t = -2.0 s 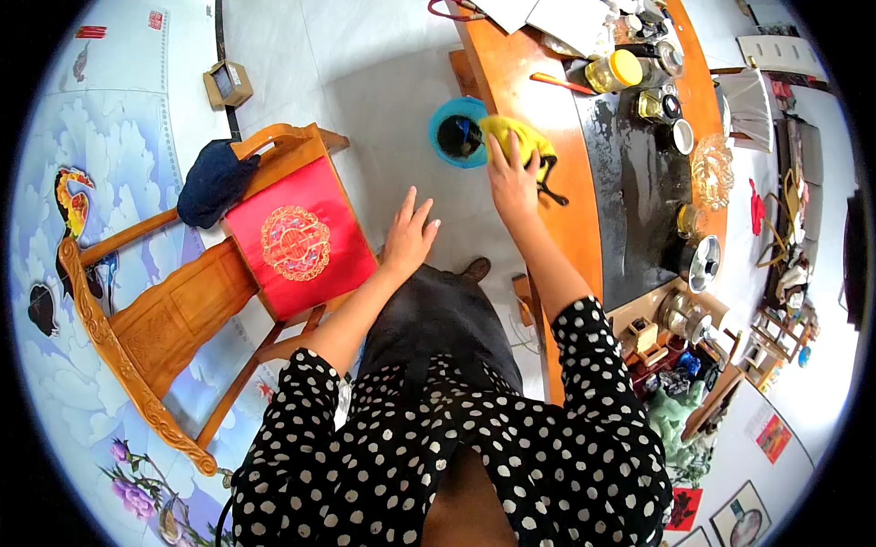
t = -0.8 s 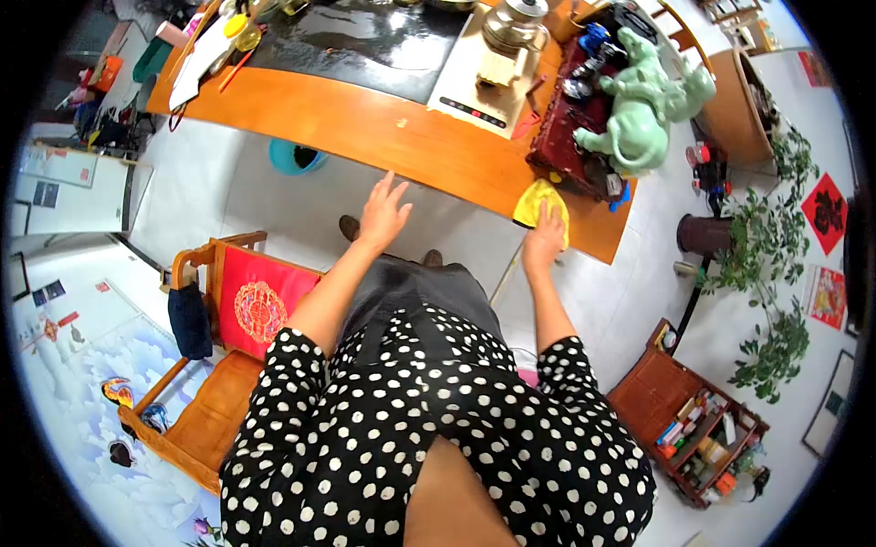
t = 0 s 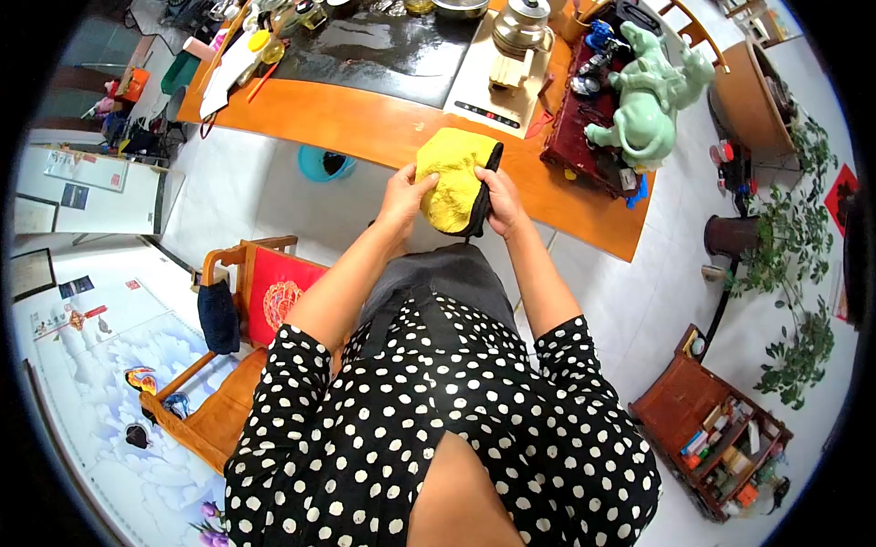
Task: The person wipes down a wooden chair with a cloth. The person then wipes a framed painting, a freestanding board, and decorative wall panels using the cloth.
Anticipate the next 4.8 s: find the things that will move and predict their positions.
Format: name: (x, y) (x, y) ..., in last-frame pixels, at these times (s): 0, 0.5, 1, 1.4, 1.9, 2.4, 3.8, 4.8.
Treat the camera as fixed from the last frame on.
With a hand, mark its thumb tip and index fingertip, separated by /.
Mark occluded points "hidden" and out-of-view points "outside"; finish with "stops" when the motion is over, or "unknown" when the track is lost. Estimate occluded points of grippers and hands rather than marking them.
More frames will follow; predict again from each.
yellow and black cleaning cloth: (457, 181) (436, 149) (289, 130) (299, 157) (221, 369) (245, 493) (164, 422) (155, 411)
left hand: (439, 175)/(437, 163) (355, 179)/(363, 179) (261, 243)/(272, 241) (297, 350)/(296, 351) (280, 501)/(285, 511) (276, 519)/(280, 502) (266, 479)/(276, 485) (244, 468)/(255, 477)
right hand: (476, 170)/(466, 162) (432, 191)/(412, 165) (307, 145)/(278, 147) (316, 163)/(295, 173) (219, 369)/(212, 361) (268, 490)/(259, 510) (165, 430)/(159, 424) (161, 422)/(158, 417)

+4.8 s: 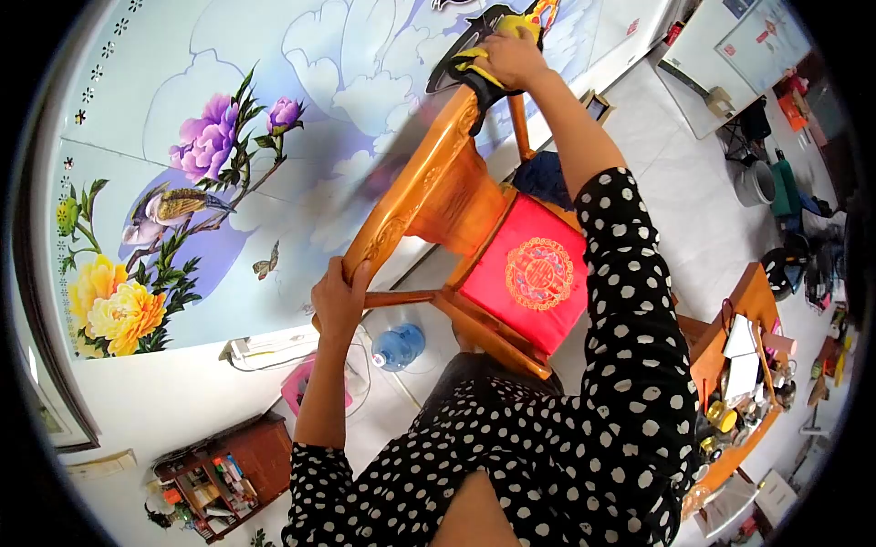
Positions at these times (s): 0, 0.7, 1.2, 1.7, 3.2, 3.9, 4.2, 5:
yellow and black cleaning cloth: (495, 55) (532, 115) (484, 209) (408, 274) (529, 368) (514, 239) (516, 173) (557, 113)
left hand: (365, 264)/(347, 269) (389, 242)/(378, 236) (386, 238)/(386, 234) (383, 235)/(398, 235) (399, 249)/(397, 240) (398, 250)/(389, 231) (399, 247)/(387, 230) (394, 241)/(389, 225)
right hand: (474, 60)/(481, 48) (536, 121)/(547, 89) (471, 210)/(490, 190) (407, 291)/(414, 262) (516, 377)/(529, 357) (519, 245)/(529, 221) (492, 183)/(524, 163) (550, 121)/(572, 106)

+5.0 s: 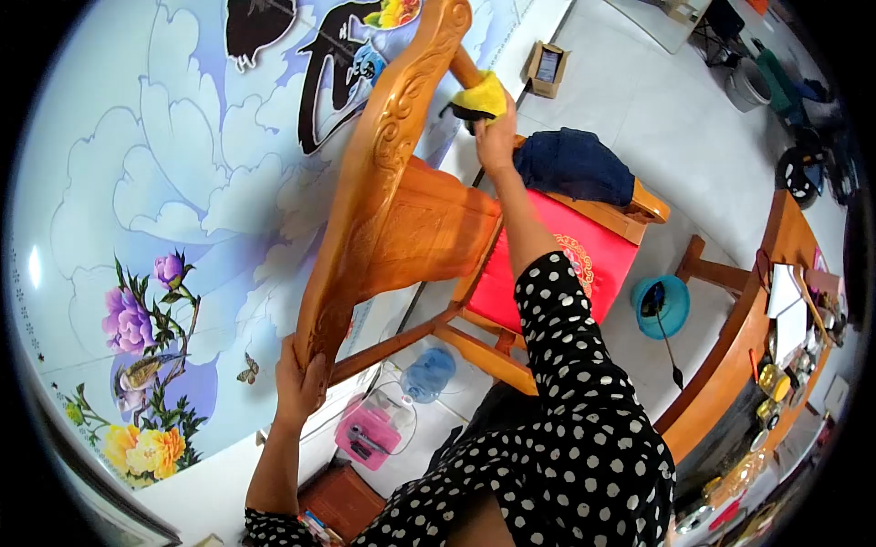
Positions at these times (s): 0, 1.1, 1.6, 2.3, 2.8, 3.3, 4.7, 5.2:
yellow and black cleaning cloth: (478, 101) (302, 370) (245, 419) (293, 343) (358, 325) (380, 325) (193, 419) (134, 478)
left hand: (318, 355)/(310, 337) (216, 370)/(225, 337) (240, 420)/(247, 397) (276, 355)/(309, 339) (355, 348)/(365, 334) (367, 335)/(380, 325) (212, 419)/(197, 418) (139, 465)/(135, 472)
right hand: (474, 114)/(494, 84) (289, 387)/(286, 372) (259, 444)/(230, 430) (307, 367)/(321, 336) (305, 280)/(339, 238) (302, 290)/(332, 252) (292, 289)/(320, 247) (303, 276)/(321, 239)

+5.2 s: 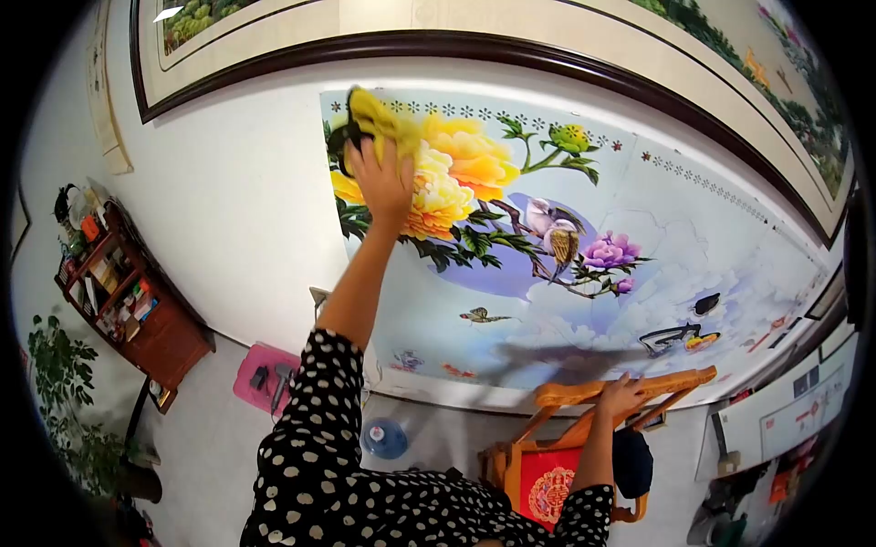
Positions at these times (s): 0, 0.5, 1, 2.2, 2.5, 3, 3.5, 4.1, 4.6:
yellow and black cleaning cloth: (374, 130) (362, 155) (487, 153) (626, 197) (702, 258) (721, 234) (492, 206) (480, 229) (378, 182)
left hand: (408, 160)/(391, 142) (394, 176)/(379, 160) (493, 187)/(494, 144) (449, 165)/(438, 130) (451, 166)/(441, 131) (436, 164)/(429, 132) (437, 166)/(430, 135) (432, 182)/(423, 139) (335, 179)/(321, 148)
right hand: (629, 372)/(646, 375) (625, 378)/(644, 376) (489, 236)/(502, 204) (591, 216)/(609, 196) (683, 258)/(697, 259) (718, 213)/(733, 229) (488, 231)/(476, 221) (478, 259)/(467, 248) (368, 218)/(358, 205)

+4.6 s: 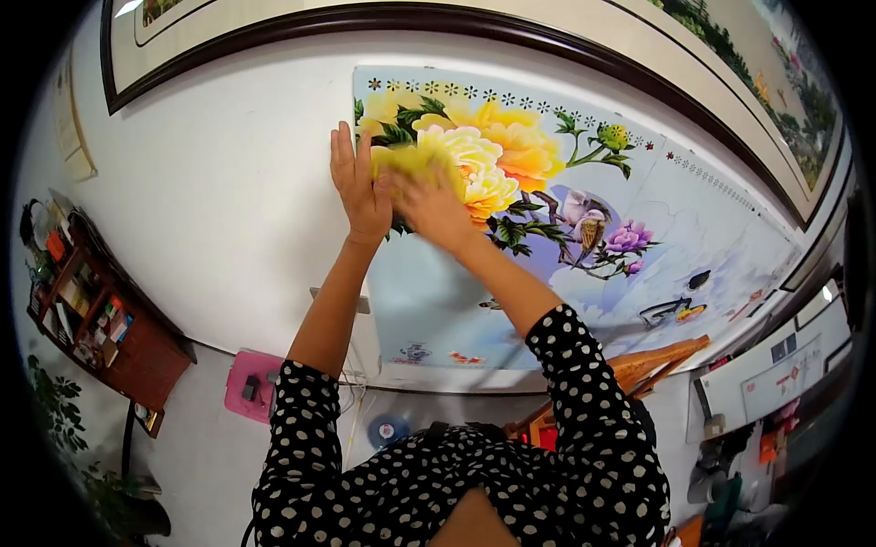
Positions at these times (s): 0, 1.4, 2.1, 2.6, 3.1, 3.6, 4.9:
yellow and black cleaning cloth: (413, 171) (746, 137) (735, 60) (760, 128) (599, 37) (567, 39) outside
left hand: (385, 169)/(366, 131) (434, 187)/(418, 150) (514, 150)/(525, 116) (472, 167)/(469, 131) (485, 211)/(485, 173) (487, 248)/(472, 204) (165, 105)/(143, 89)
right hand: (403, 211)/(390, 197) (732, 141)/(744, 125) (710, 70)/(721, 51) (741, 128)/(756, 112) (596, 73)/(586, 40) (583, 63)/(580, 34) (539, 9)/outside

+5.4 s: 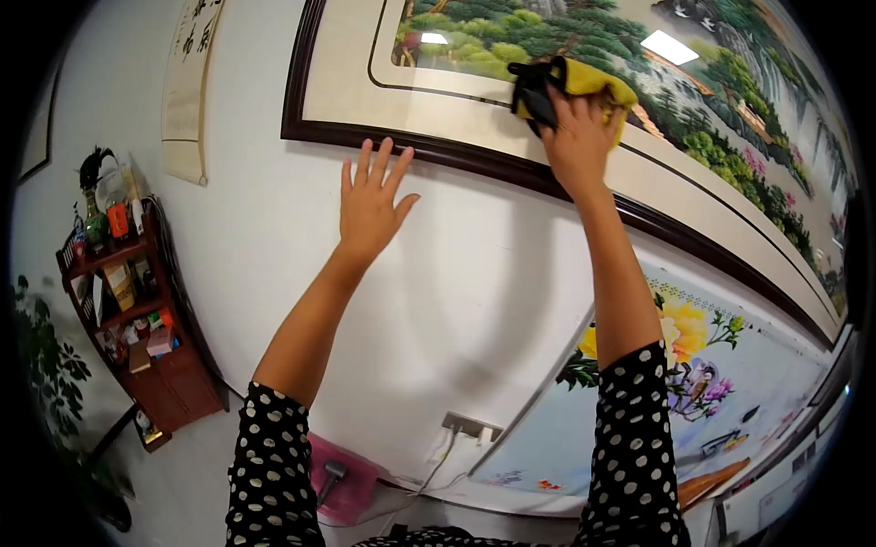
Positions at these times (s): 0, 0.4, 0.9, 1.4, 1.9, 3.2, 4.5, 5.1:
yellow and black cleaning cloth: (569, 96) (435, 118) (632, 159) (400, 60) (308, 108) (414, 127) (440, 81) (566, 170)
left hand: (412, 195)/(409, 149) (365, 181)/(356, 142) (302, 161)/(282, 125) (297, 155)/(285, 118) (274, 141)/(276, 120) (268, 138)/(275, 115) (298, 155)/(290, 122) (459, 180)/(462, 135)
right hand: (543, 127)/(547, 85) (426, 154)/(415, 126) (615, 191)/(623, 153) (386, 90)/(382, 57) (302, 138)/(288, 116) (410, 164)/(396, 117) (439, 121)/(428, 84) (537, 207)/(546, 164)

